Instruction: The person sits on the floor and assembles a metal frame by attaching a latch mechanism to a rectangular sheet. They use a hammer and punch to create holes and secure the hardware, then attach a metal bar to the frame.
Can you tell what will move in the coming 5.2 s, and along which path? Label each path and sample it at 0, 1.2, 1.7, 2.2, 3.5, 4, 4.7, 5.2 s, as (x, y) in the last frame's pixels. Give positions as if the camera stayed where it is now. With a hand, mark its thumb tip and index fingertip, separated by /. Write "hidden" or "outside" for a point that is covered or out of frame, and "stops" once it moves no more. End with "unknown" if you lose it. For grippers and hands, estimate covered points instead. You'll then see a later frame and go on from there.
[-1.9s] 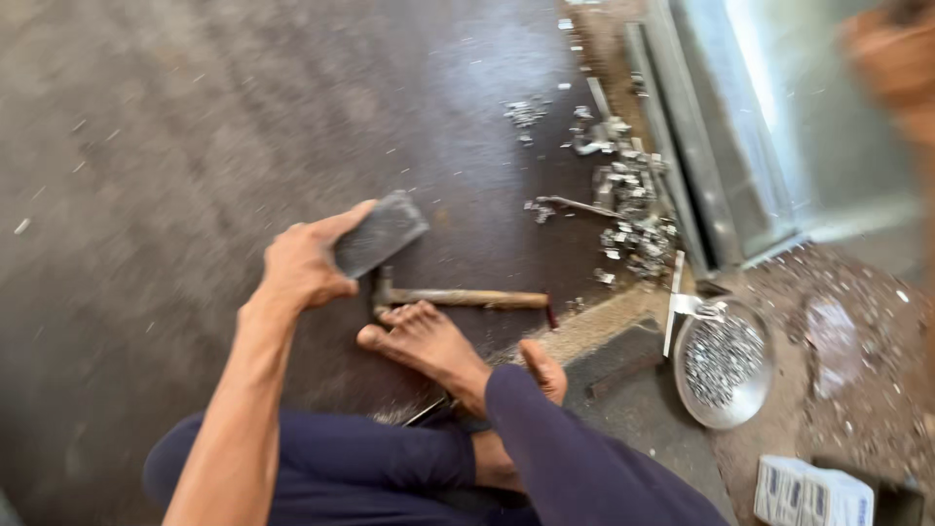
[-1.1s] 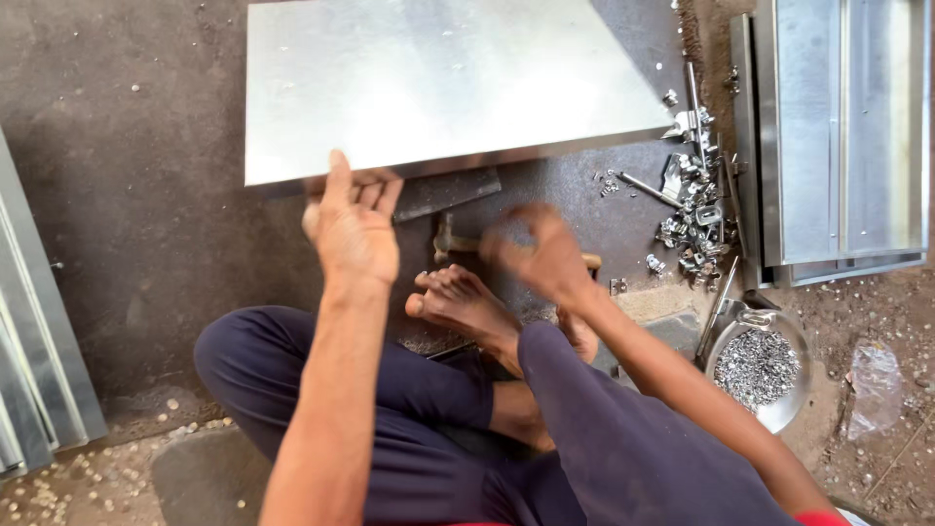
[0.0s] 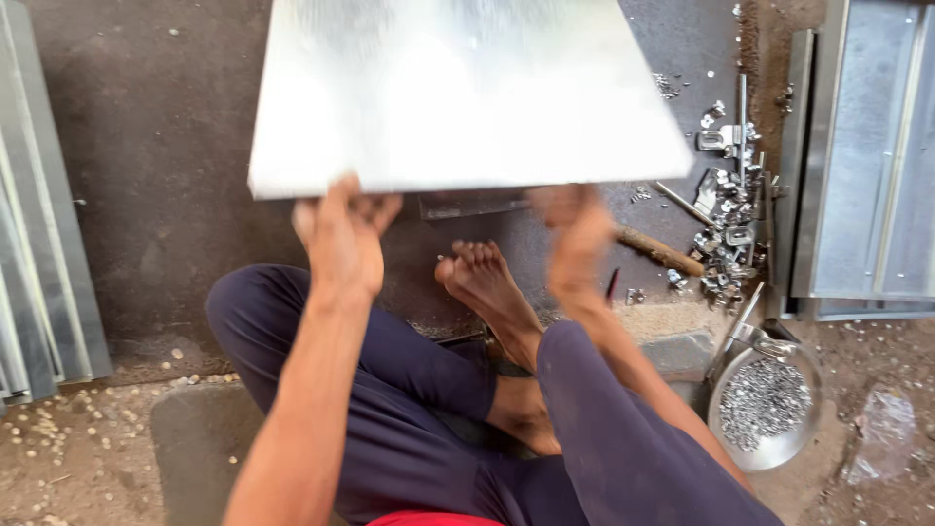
rectangular galvanized sheet panel: (460, 95) (452, 144) stops
wooden-handled hammer: (628, 238) (653, 232) stops
latch bolt rod with hasp: (736, 330) (736, 330) (738, 325) (740, 319) (545, 178) (479, 265) (510, 151) (466, 181)
small metal saddle bracket: hidden hidden hidden hidden (516, 180) (486, 278) (486, 153) (464, 203)
small metal saddle bracket: hidden hidden hidden hidden (454, 120) (488, 169) (535, 124) (472, 159)
small metal latch staple: hidden hidden hidden hidden (481, 136) (481, 136) (521, 190) (505, 199)
left hand: (349, 179)/(337, 171) (653, 280)/(668, 275) (634, 247)/(626, 261) (593, 205)/(593, 191) (467, 130)/(455, 109) (472, 157)/(475, 166) (520, 199)/(517, 178) (448, 220)/(447, 198)
right hand: (530, 194)/(553, 175) (709, 282)/(711, 283) (736, 287)/(762, 272) (754, 321)/(774, 312) (582, 199)/(562, 199) (531, 251)/(515, 255) (542, 185)/(526, 165) (505, 189)/(492, 173)

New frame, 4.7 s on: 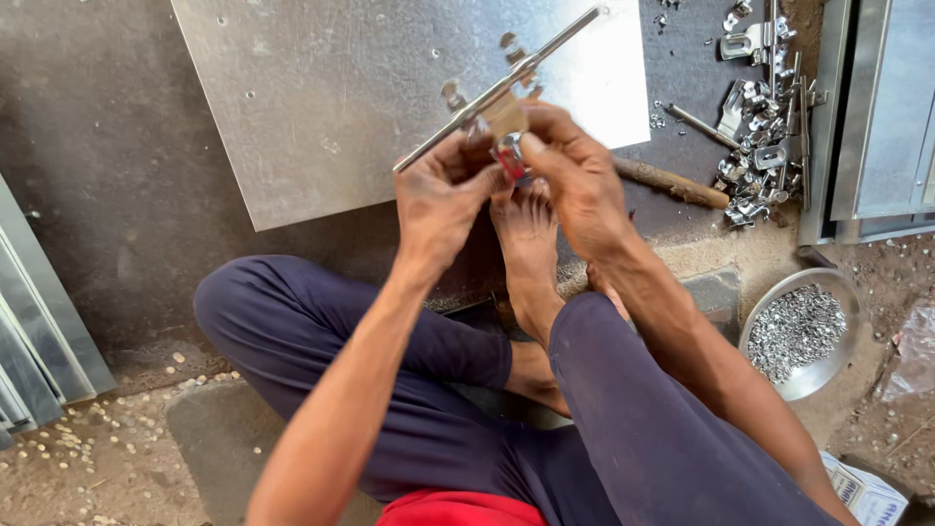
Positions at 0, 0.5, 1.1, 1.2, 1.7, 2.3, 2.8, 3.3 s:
latch bolt rod with hasp: (500, 94) (443, 138) (451, 137) (445, 137) (457, 141) (442, 133) (439, 126) (438, 125)
small metal saddle bracket: (463, 108) (446, 168) (456, 163) (453, 161) (462, 165) (453, 153) (453, 142) (453, 142)
small metal saddle bracket: (520, 64) (449, 114) (449, 110) (444, 108) (452, 73) (435, 64) hidden hidden
small metal latch staple: (510, 149) (495, 155) (501, 139) (499, 135) (505, 136) (487, 128) stops
dark red marking pen: (633, 238) (633, 238) (633, 238) (633, 238) (633, 238) (611, 173) (484, 136) (477, 139)
left hand: (508, 162)/(504, 134) (428, 192)/(423, 167) (422, 135)/(426, 129) (430, 123)/(423, 118) (450, 72)/(414, 59) (456, 140)/(415, 57) (456, 125)/(414, 109) (458, 121)/(419, 113)
right hand: (533, 144)/(513, 119) (494, 146)/(477, 126) (495, 153)/(472, 123) (495, 151)/(468, 122) (526, 148)/(525, 122) (595, 190)/(601, 165) (466, 145)/(459, 133) (455, 149)/(448, 136)

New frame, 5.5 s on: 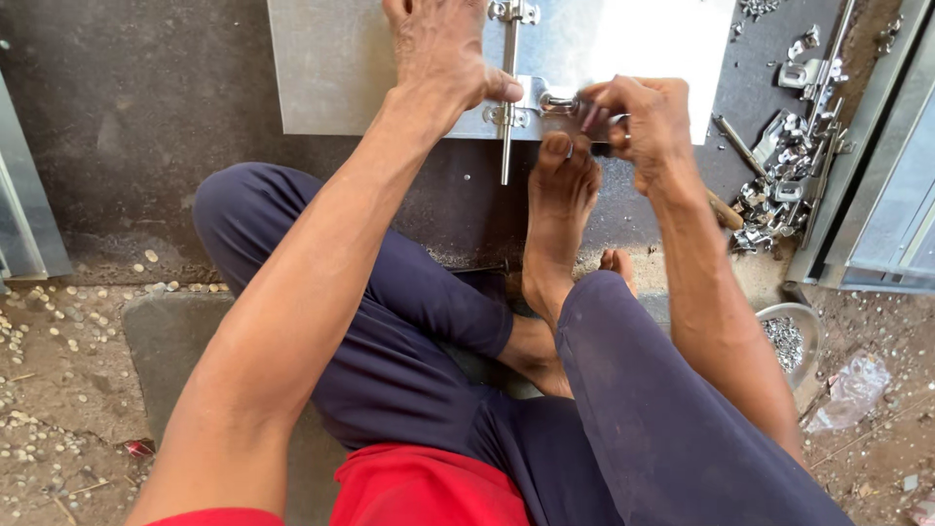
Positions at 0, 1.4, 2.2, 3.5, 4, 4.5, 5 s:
rectangular galvanized sheet panel: (500, 61) (500, 61) (500, 61) (505, 76) (555, 86) (544, 94) (552, 110)
wooden-handled hammer: (719, 209) (719, 209) (719, 209) (719, 209) (719, 209) (719, 209) (706, 194)
latch bolt rod with hasp: (513, 91) (498, 105) (499, 107) (418, 227) stops
small metal saddle bracket: (508, 115) hidden hidden (435, 217) stops
small metal saddle bracket: (514, 12) (518, 23) (519, 21) (489, 172) stops
small metal latch staple: (557, 101) (556, 107) (563, 108) (693, 213) stops
dark red marking pen: (587, 111) (579, 122) (608, 114) (593, 183) stops
left hand: (520, 104)/outside (548, 129)/(544, 95) (546, 128)/(544, 94) (361, 111)/(390, 139) (424, 108)/(437, 120) (409, 141)/(428, 133) (458, 264)/(463, 252)
right hand: (612, 98)/(592, 101) (564, 125)/(566, 111) (599, 118)/(597, 102) (693, 141)/(669, 159) (729, 120)/(720, 156) (706, 135)/(696, 164) (669, 196)/(675, 184)

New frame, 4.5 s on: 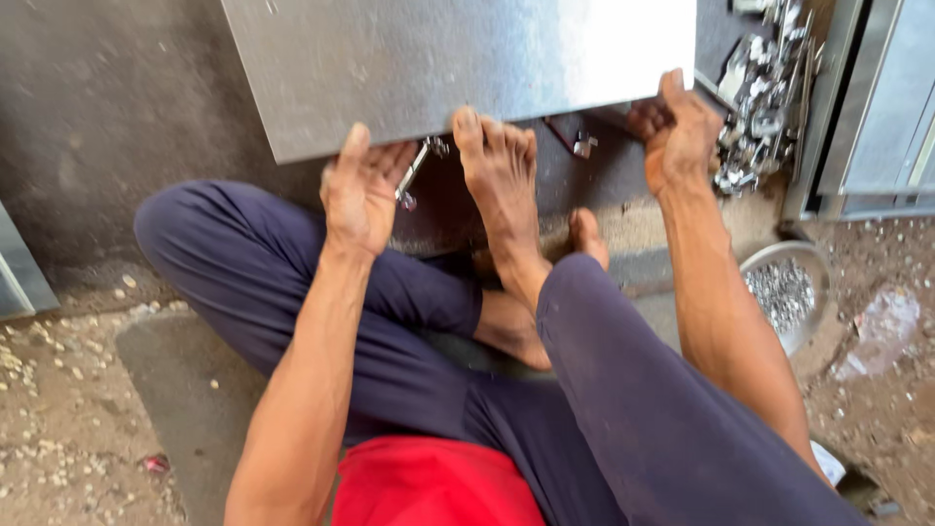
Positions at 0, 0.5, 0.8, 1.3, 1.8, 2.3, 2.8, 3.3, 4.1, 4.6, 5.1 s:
wooden-handled hammer: (621, 123) (642, 138) (635, 139) (623, 210) (630, 171) (585, 167) (627, 165) (649, 190) (722, 161) (682, 157) (776, 181)
steel hole punch: hidden hidden (414, 80) (470, 84) (459, 72) (463, 82) (491, 78) (497, 72) (552, 50) (543, 42) (567, 70)
left hand: (356, 132)/(379, 121) (437, 247)/(440, 236) (441, 110)/(439, 90) (472, 102)/(474, 82) (472, 89)/(475, 72) (469, 97)/(481, 79) (496, 104)/(499, 80) (502, 95)/(505, 85) (545, 70)/(557, 49) (547, 59)/(552, 51) (553, 89)/(563, 74)
right hand: (674, 75)/(668, 107) (648, 146)/(653, 132) (635, 176)/(659, 134) (652, 283)/(653, 253) (630, 239)/(625, 202) (516, 196)/(515, 166) (477, 168)/(465, 135) (479, 175)/(474, 143) (700, 240)/(687, 227) (676, 240)/(667, 230) (709, 246)/(699, 220)

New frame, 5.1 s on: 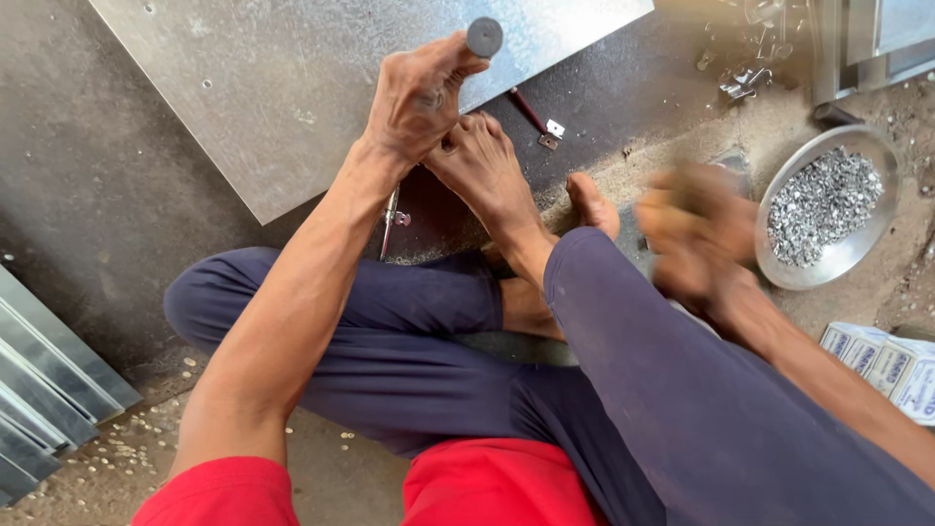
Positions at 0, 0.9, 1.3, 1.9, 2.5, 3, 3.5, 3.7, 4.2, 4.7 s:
rectangular galvanized sheet panel: (343, 80) (357, 71) (373, 76) stops
wooden-handled hammer: (709, 102) outside (425, 107) (433, 66) (477, 73) (597, 32) (582, 101) (589, 125) (582, 162) (628, 160)
steel hole punch: (482, 41) (151, 153) (302, 5) (322, 1) (339, 10) outside (389, 5) (283, 9) hidden hidden
left hand: (474, 65)/(479, 46) (173, 145)/(162, 127) (309, 6)/outside (348, 22)/outside (352, 29)/(346, 13) (393, 9)/outside (391, 14)/outside (309, 18)/(318, 3) (330, 210)/(347, 201) (383, 218)/(341, 169)
right hand: (658, 192)/(649, 163) (618, 62)/(648, 55) (491, 170)/(500, 149) (498, 154)/(499, 142) (523, 168)/(528, 145) (618, 133)/(607, 117) (574, 152)/(576, 146) (617, 201)/(617, 186) (624, 102)/(613, 96) outside

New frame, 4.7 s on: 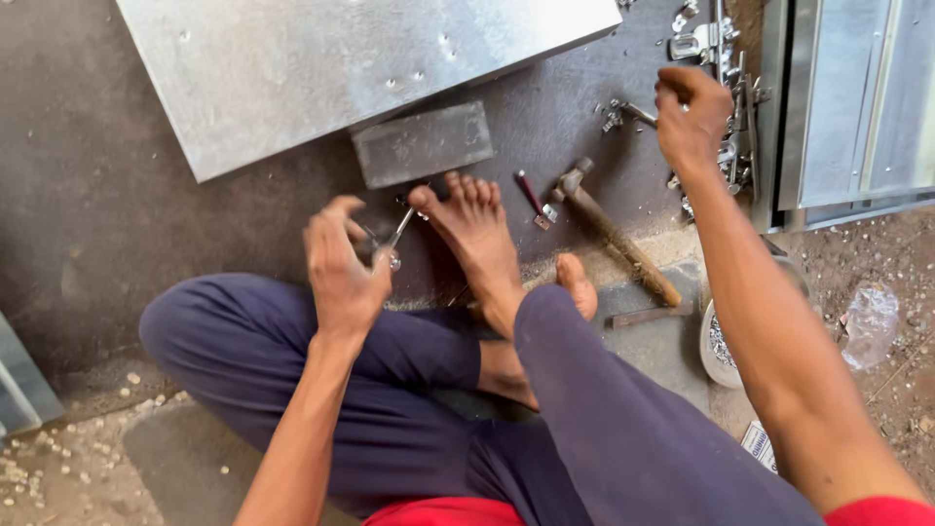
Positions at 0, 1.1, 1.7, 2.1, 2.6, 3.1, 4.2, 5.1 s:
rectangular galvanized sheet panel: (358, 61) (358, 61) (358, 61) (358, 61) (358, 61) (358, 61) (358, 61) (394, 65)
small metal saddle bracket: (390, 259) (390, 259) (234, 212) (453, 158) (452, 157) (449, 141) (464, 180) (236, 149)
left hand: (390, 246)/(360, 195) (303, 239)/(298, 203) (233, 217)/(225, 209) (446, 181)/(443, 160) (451, 181)/(452, 162) (447, 167)/(443, 140) (452, 198)/(448, 177) (225, 162)/(224, 143)
right hand: (664, 83)/(660, 68) (632, 21)/(631, 19) (638, 12)/(640, 13) (647, 1)/outside (647, 15)/(639, 8) (591, 39)/(583, 51) (462, 173)/(460, 153) (614, 46)/(628, 36)

